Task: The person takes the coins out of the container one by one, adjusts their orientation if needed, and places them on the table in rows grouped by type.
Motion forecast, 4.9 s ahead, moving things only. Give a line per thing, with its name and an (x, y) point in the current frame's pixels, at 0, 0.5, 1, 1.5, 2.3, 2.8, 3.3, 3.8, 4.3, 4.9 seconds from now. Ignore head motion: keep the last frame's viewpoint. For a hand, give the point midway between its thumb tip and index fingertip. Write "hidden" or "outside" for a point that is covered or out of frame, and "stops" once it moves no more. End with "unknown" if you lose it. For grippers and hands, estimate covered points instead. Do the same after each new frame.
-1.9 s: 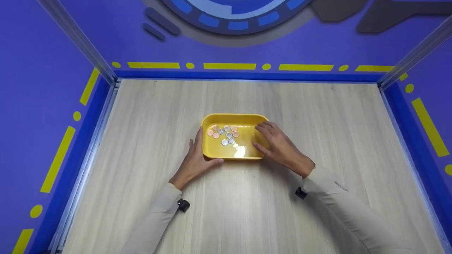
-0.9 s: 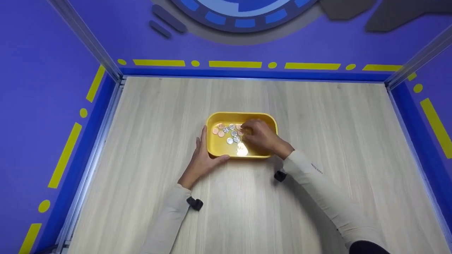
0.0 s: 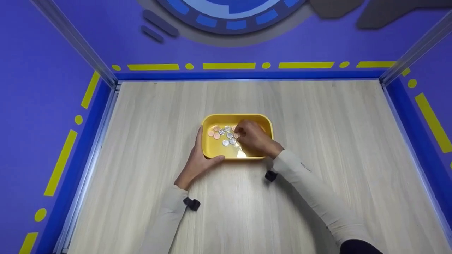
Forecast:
copper coin: (237, 135) (238, 135) (240, 136) (251, 131) (270, 130) (276, 131) (279, 135) stops
right hand: (240, 138) (240, 138) (243, 138) (254, 134) (273, 133) (279, 133) (281, 138) stops

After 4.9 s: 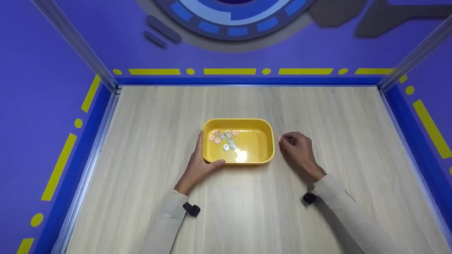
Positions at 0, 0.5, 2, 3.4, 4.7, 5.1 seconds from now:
silver coin: (233, 146) (233, 146) (233, 146) (233, 145) (269, 134) (280, 136)
right hand: (283, 140) (278, 137) (249, 144) (237, 148) (273, 137) (283, 139)

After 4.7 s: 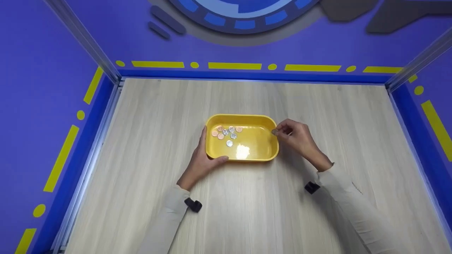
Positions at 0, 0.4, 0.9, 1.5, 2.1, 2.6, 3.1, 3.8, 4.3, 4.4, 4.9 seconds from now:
silver coin: (274, 131) (284, 134) (295, 140) (293, 139) hidden hidden hidden (293, 139) stops
right hand: (277, 134) (287, 137) (298, 142) (298, 141) (295, 137) (282, 135) (267, 137) (252, 137) (246, 135) stops

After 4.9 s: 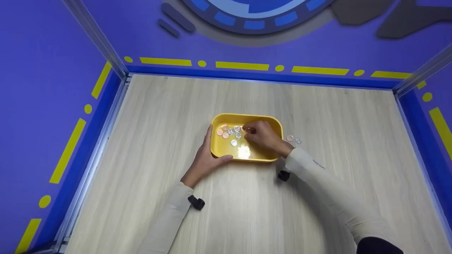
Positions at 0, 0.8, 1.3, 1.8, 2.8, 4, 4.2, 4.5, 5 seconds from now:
copper coin: (244, 129) (245, 135) (247, 139) (258, 138) (283, 141) (289, 146) stops
right hand: (247, 136) (248, 139) (249, 143) (260, 141) (284, 142) (292, 148) stops

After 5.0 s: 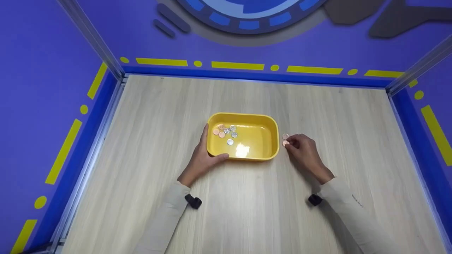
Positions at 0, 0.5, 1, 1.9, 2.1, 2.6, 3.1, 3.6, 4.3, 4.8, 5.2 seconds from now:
silver coin: (234, 135) (234, 135) (234, 135) (234, 135) (234, 135) (234, 135) (234, 135) (233, 135) (239, 137) (255, 132) (268, 134)
right hand: (288, 145) (288, 145) (286, 138) (264, 131) (261, 132) (247, 134) (239, 136) (235, 139) (242, 141) (256, 135) (269, 136)

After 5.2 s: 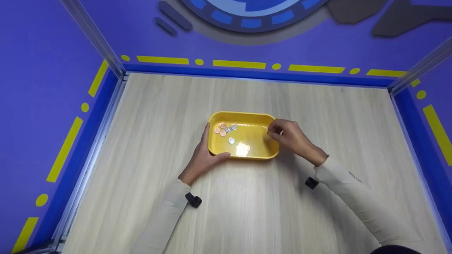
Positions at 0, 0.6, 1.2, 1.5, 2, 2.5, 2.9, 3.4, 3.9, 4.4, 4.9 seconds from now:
silver coin: (269, 133) (280, 135) (292, 142) (295, 144) (296, 145) (295, 144) hidden hidden hidden hidden hidden
right hand: (270, 135) (281, 137) (295, 143) (297, 145) (297, 146) (296, 144) (293, 140) (283, 138) (270, 136) (254, 136) (242, 140)

